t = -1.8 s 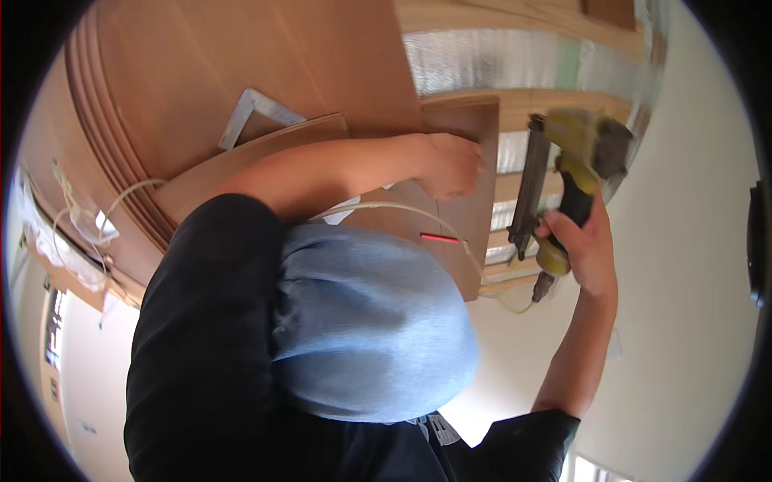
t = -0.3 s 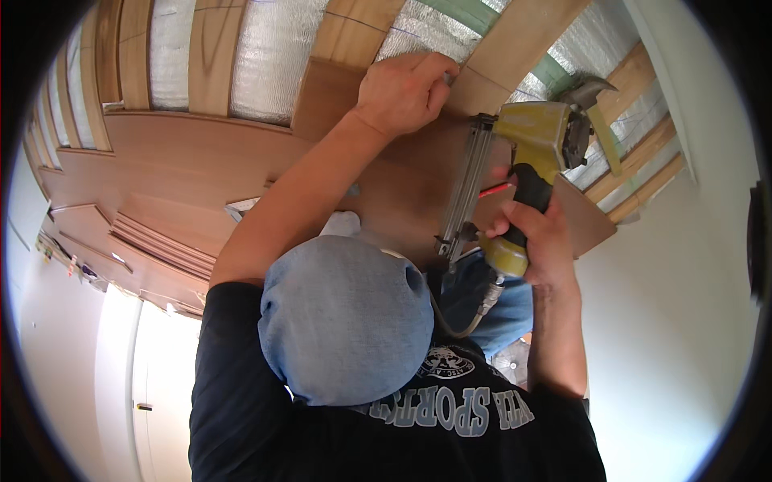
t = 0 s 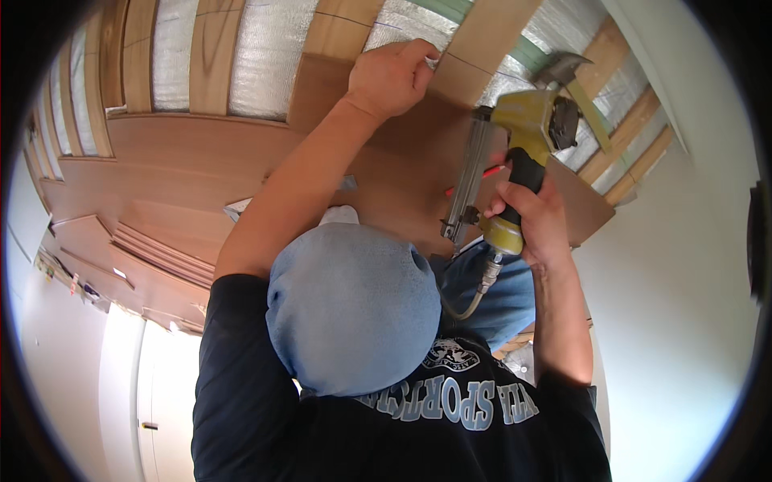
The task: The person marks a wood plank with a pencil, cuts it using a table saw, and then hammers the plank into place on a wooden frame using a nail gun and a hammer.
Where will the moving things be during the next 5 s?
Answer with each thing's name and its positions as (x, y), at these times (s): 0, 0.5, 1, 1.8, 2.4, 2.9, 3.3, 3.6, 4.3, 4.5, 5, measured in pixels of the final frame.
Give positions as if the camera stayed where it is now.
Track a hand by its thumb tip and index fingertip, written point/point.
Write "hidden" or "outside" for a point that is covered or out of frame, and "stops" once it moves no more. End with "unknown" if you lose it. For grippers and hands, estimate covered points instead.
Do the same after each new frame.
yellow pneumatic nail gun: (519, 154) (561, 325) (553, 330) (592, 235) (564, 166) (574, 165) (577, 174) (624, 218) (606, 202) (609, 205) (616, 219)
left hand: (421, 62)/(433, 57) (452, 149)/(463, 141) (437, 207)/(437, 199) (451, 95)/(445, 84) (517, 102)/(518, 96) (519, 106)/(522, 101) (515, 104)/(519, 99) (544, 130)/(549, 127) (554, 181)/(559, 178) stops
right hand: (501, 187)/(498, 159) (557, 340)/(550, 338) (544, 341)/(547, 331) (566, 263)/(573, 250) (555, 204)/(552, 173) (564, 200)/(559, 177) (565, 214)/(560, 187) (613, 241)/(617, 213) (600, 229)/(597, 204) (602, 230)/(600, 205) (607, 241)/(608, 221)

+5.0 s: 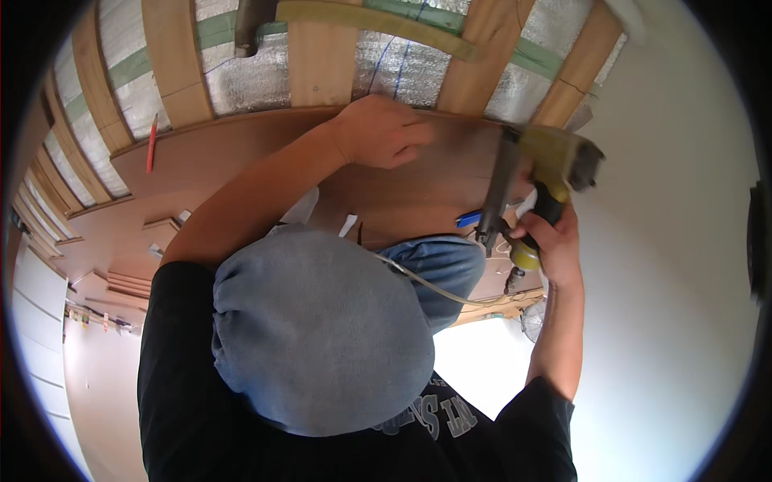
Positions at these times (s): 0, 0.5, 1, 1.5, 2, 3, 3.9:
yellow pneumatic nail gun: (543, 178) (582, 180) (581, 173) (583, 175) (581, 181) (526, 343) (459, 325)
left hand: (408, 143)/(417, 139) (487, 177)/(476, 170) (485, 176)/(474, 169) (481, 175)/(472, 169) (478, 172)/(468, 167) (365, 340)/(370, 315) (346, 167)/(407, 173)
right hand: (526, 218)/(529, 184) (573, 209)/(574, 175) (574, 205)/(569, 169) (576, 205)/(574, 175) (569, 209)/(571, 183) (511, 355)/(504, 346) (423, 318)/(413, 321)

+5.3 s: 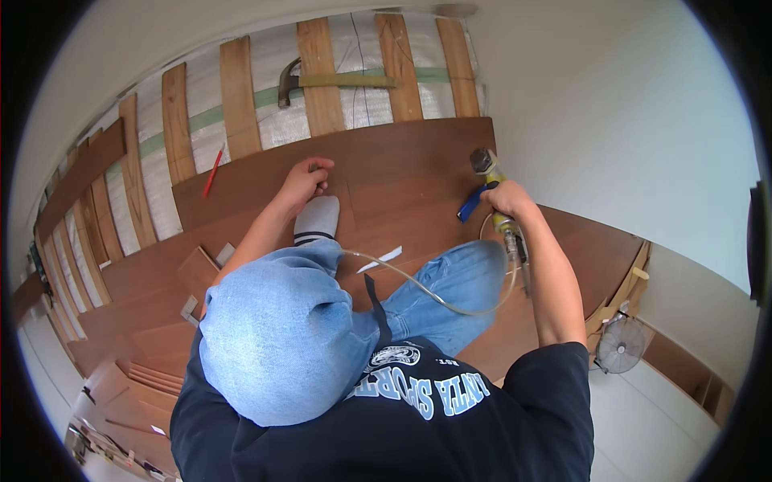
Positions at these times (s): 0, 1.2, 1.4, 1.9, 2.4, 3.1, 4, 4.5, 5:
yellow pneumatic nail gun: (497, 193) (353, 190) (343, 192) (431, 171) (441, 178) (379, 198) (452, 137) (374, 139) (374, 142)
silver strip of nails: hidden (267, 157) (265, 161) (261, 162) hidden hidden hidden hidden (301, 130)
left hand: (326, 170)/(331, 164) (280, 146)/(284, 148) (278, 153)/(280, 153) (270, 163)/(272, 156) (257, 153)/(257, 152) (224, 171)/(221, 170) (333, 191)/(326, 188) (340, 99)/(330, 104) (317, 143)/(314, 129)
right hand: (483, 197)/(493, 205) (361, 225)/(370, 198) (353, 227)/(362, 199) (424, 201)/(442, 185) (433, 204)/(451, 189) (393, 230)/(403, 204) (456, 154)/(445, 154) (369, 154)/(363, 161) (372, 160)/(364, 165)

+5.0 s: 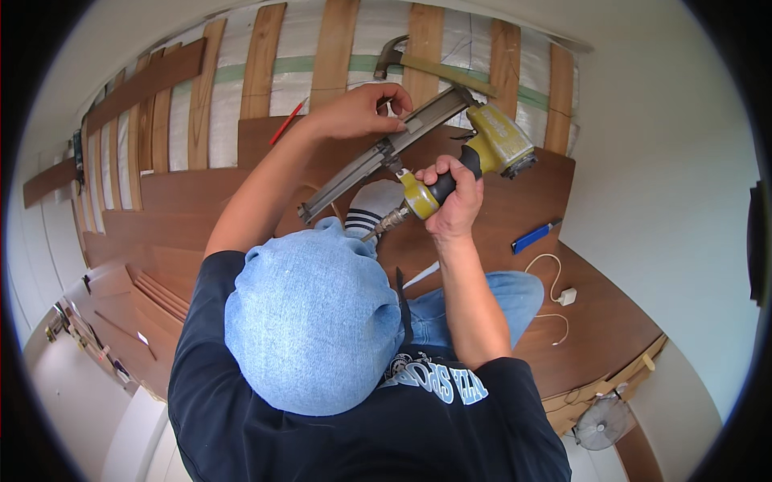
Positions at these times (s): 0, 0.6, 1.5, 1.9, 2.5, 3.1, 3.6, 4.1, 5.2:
silver strip of nails: (393, 108) (386, 99) (437, 107) (434, 107) (436, 104) (438, 108) (405, 133) (439, 98) (434, 100)
left hand: (405, 127)/(406, 111) (387, 102)/(406, 80) (444, 94)/(458, 87) (432, 92)/(442, 80) (428, 114)/(422, 96) (433, 118)/(423, 103) (392, 142)/(397, 130) (429, 114)/(436, 93) (428, 112)/(423, 94)
right hand: (457, 164)/(447, 166) (459, 164)/(449, 166) (455, 164)/(451, 161) (458, 164)/(454, 148) (456, 164)/(446, 168) (455, 166)/(450, 166) stops

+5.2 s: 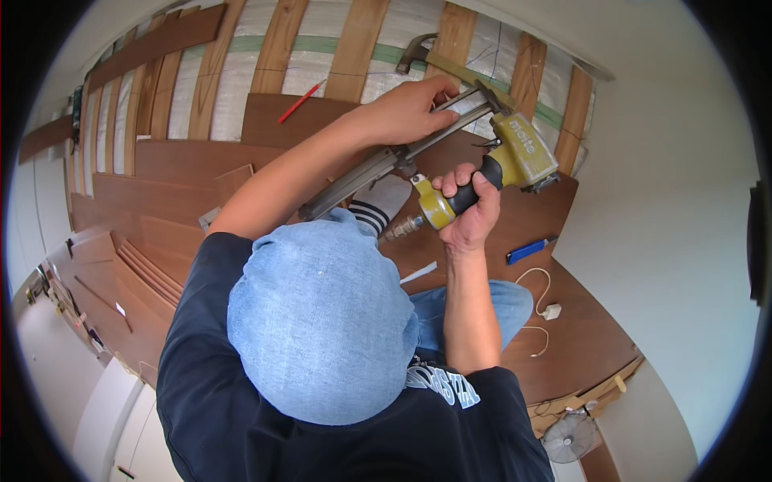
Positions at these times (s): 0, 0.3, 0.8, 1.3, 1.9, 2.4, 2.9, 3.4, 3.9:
yellow pneumatic nail gun: (489, 157) (497, 159) (509, 161) (474, 149) (361, 48) (279, 32) (270, 30) stops
silver strip of nails: (462, 106) (480, 118) hidden hidden hidden hidden hidden hidden hidden
red pencil: (299, 102) (299, 102) (299, 102) (299, 102) (299, 102) (299, 102) (316, 89) (338, 191) (338, 191)
short brown floor plank: (235, 183) (235, 183) (235, 183) (235, 183) (235, 183) (235, 183) (235, 183) (246, 252) (246, 231)
left hand: (455, 118)/(451, 98) (355, 159)/(368, 150) (443, 121)/(446, 105) (352, 66)/(382, 66) (322, 41)/(322, 13) (257, 36)/(244, 20) (313, 91)/(302, 85) (270, 190)/(253, 182) (265, 204)/(215, 189)
right hand: (480, 176)/(471, 177) (498, 175)/(491, 172) (503, 178)/(488, 184) (487, 161)/(473, 169) (402, 139)/(409, 117) (450, 195)/(451, 187) (423, 269)/(423, 268) (483, 229)/(483, 221) (492, 282)/(493, 275)

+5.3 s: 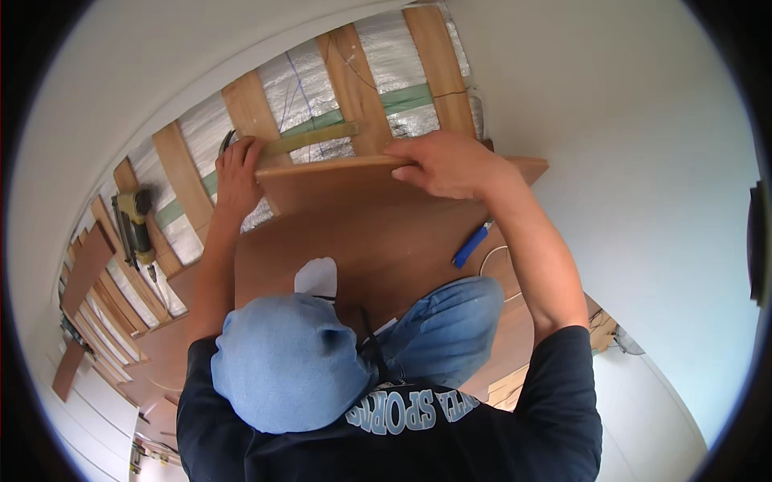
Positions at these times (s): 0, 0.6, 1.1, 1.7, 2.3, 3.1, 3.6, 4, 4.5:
short brown floor plank: (398, 178) (396, 150) (387, 145) (369, 155) (350, 163) (420, 139) (417, 134) (424, 134) (424, 131)
claw hammer with yellow-green handle: (296, 141) (219, 123) stops
left hand: (269, 166)/(263, 148) (267, 171)/(285, 172) (283, 168)/(272, 180) (296, 168)/(275, 155) (305, 166)/(294, 147) (321, 155)/(318, 128) (317, 156)/(315, 135) (317, 156)/(315, 132) (331, 149)/(326, 130)
right hand: (397, 171)/(393, 154) (364, 145)/(384, 137) (362, 128)/(376, 116) (373, 125)/(383, 113) (373, 119)/(380, 104) (393, 108)/(400, 104) (396, 112)/(402, 106) (409, 165)/(418, 136) (412, 163)/(418, 138)

